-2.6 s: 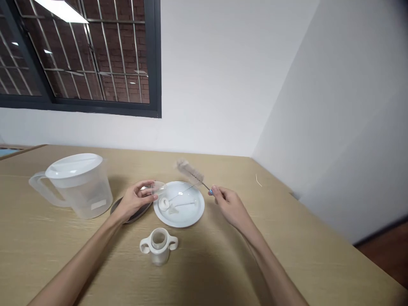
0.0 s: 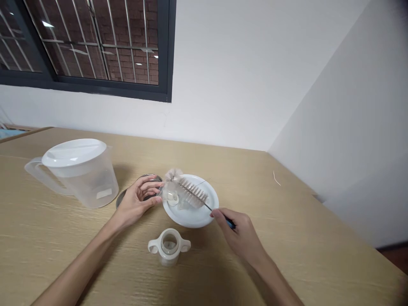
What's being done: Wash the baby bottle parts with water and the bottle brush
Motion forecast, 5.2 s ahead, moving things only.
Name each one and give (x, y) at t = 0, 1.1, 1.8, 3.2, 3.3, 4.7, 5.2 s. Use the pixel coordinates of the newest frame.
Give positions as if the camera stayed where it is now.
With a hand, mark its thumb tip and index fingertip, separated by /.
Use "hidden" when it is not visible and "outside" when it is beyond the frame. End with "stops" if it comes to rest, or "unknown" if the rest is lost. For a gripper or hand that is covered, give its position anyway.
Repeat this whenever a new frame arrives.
bottle brush with blue handle: (200, 200) (206, 199) (208, 194) (206, 193) (206, 194) (199, 199) (201, 197)
clear plastic bottle cap: (168, 192) (170, 196) (167, 188) (159, 181) (161, 183) (164, 187) (161, 189)
left hand: (162, 198)/(157, 178) (165, 202)/(164, 185) (165, 196)/(159, 185) (157, 188)/(162, 184) (160, 190)/(164, 184) (163, 195)/(168, 186) (163, 197)/(158, 182)
right hand: (215, 211)/(213, 223) (220, 210)/(220, 222) (223, 209)/(220, 217) (220, 210)/(214, 213) (220, 211)/(213, 214) (213, 215)/(209, 220) (216, 214)/(211, 217)

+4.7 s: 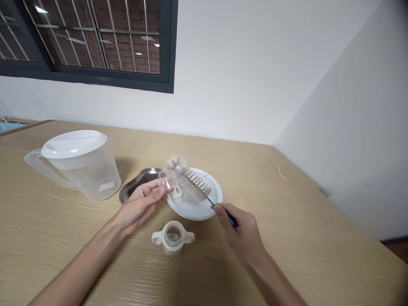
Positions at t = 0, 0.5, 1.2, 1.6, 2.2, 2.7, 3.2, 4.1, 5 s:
bottle brush with blue handle: (203, 193) (205, 190) (212, 187) (210, 190) (212, 189) (204, 193) (203, 195) (203, 202) (200, 207)
clear plastic bottle cap: (167, 180) (163, 182) (166, 183) (166, 185) (170, 185) (171, 182) (167, 182) (160, 184) (167, 197)
left hand: (166, 188)/(171, 179) (167, 190)/(161, 175) (168, 191)/(155, 172) (169, 191)/(155, 171) (168, 192)/(159, 171) (166, 187)/(164, 174) (162, 182)/(161, 173) (162, 192)/(159, 173) (165, 202)/(173, 189)
right hand: (217, 209)/(213, 214) (221, 208)/(215, 211) (225, 204)/(221, 207) (222, 203)/(219, 207) (224, 203)/(220, 209) (219, 206)/(216, 212) (217, 209)/(214, 212) (218, 210)/(214, 209) (216, 214)/(214, 214)

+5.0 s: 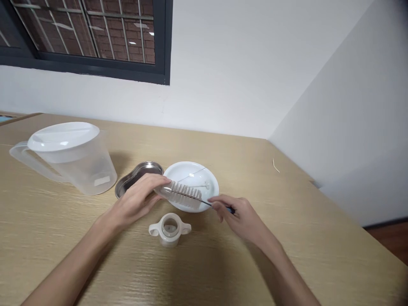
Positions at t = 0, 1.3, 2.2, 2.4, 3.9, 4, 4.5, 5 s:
bottle brush with blue handle: (196, 199) (194, 193) (195, 195) (195, 194) (194, 191) (195, 189) stops
clear plastic bottle cap: (163, 190) (160, 189) (160, 187) (159, 186) (156, 185) stops
left hand: (161, 195)/(169, 182) (159, 191)/(167, 178) (161, 194)/(167, 179) (161, 194)/(165, 177) (160, 193)/(163, 173) (160, 193)/(161, 172) (159, 192)/(159, 169) (158, 192)/(161, 173)
right hand: (212, 205)/(211, 206) (215, 199)/(213, 200) (215, 197)/(218, 207) (211, 202)/(216, 197) (220, 196)/(220, 189) (227, 193)/(226, 186) (228, 191)/(228, 186) (229, 188)/(226, 193)

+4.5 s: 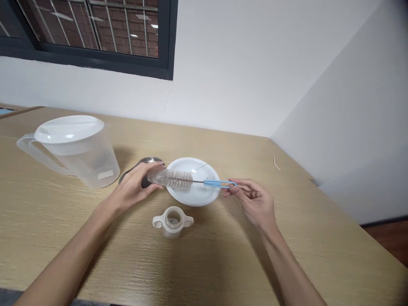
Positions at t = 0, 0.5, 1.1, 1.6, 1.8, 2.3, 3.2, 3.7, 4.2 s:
right hand: (230, 186)/(230, 181) (231, 183)/(228, 188) (225, 188)/(226, 181) (229, 184)/(228, 183) (225, 188)/(227, 182) (230, 184)/(228, 192) (226, 186)/(226, 182) (226, 186)/(223, 191) (223, 189)/(225, 183)

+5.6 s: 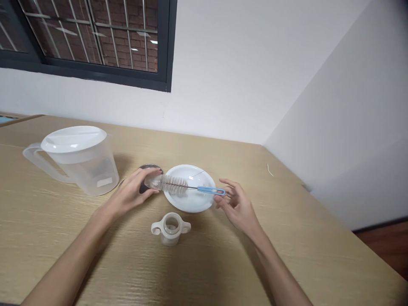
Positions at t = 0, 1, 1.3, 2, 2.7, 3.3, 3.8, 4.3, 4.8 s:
bottle brush with blue handle: (189, 187) (190, 187) (190, 189) (222, 173) (245, 163) (247, 164) (244, 164) (231, 166) (215, 168)
clear plastic bottle cap: (154, 181) (155, 181) (154, 181) (141, 176) (148, 173) hidden hidden hidden hidden
clear silicone nipple: hidden hidden hidden (182, 193) (182, 193) (182, 193) (182, 191) (168, 177) (159, 172)
left hand: (157, 189)/(161, 171) (158, 189)/(161, 172) (156, 188)/(161, 172) (147, 178)/(143, 164) (153, 172)/(151, 163) (186, 192)/(183, 185) (182, 195)/(184, 188) (172, 182)/(168, 173) (161, 178)/(156, 167)
right hand: (218, 196)/(218, 186) (216, 197)/(219, 188) (221, 192)/(220, 204) (255, 177)/(246, 189) (281, 177)/(263, 184) (281, 177)/(263, 184) (278, 177)/(263, 184) (242, 181)/(243, 180) (224, 192)/(222, 185)

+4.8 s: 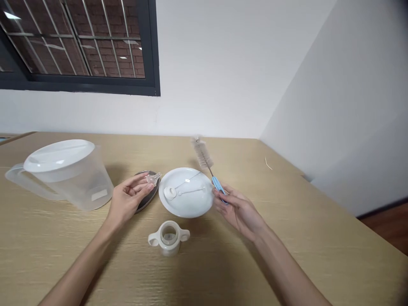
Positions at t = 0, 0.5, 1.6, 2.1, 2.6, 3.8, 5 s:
bottle brush with blue handle: (210, 169) (198, 175) (195, 188) (189, 193) (193, 191) (199, 189) (193, 189)
left hand: (154, 186)/(149, 175) (152, 186)/(149, 182) (152, 187)/(149, 185) (152, 188)/(150, 185) (154, 192)/(151, 182) (147, 193)/(153, 187) (151, 187)/(148, 184)
right hand: (220, 194)/(218, 187) (219, 190)/(211, 189) (209, 202)/(204, 201) (207, 206)/(201, 203) (210, 205)/(204, 202) (214, 201)/(211, 197) (212, 204)/(204, 193)

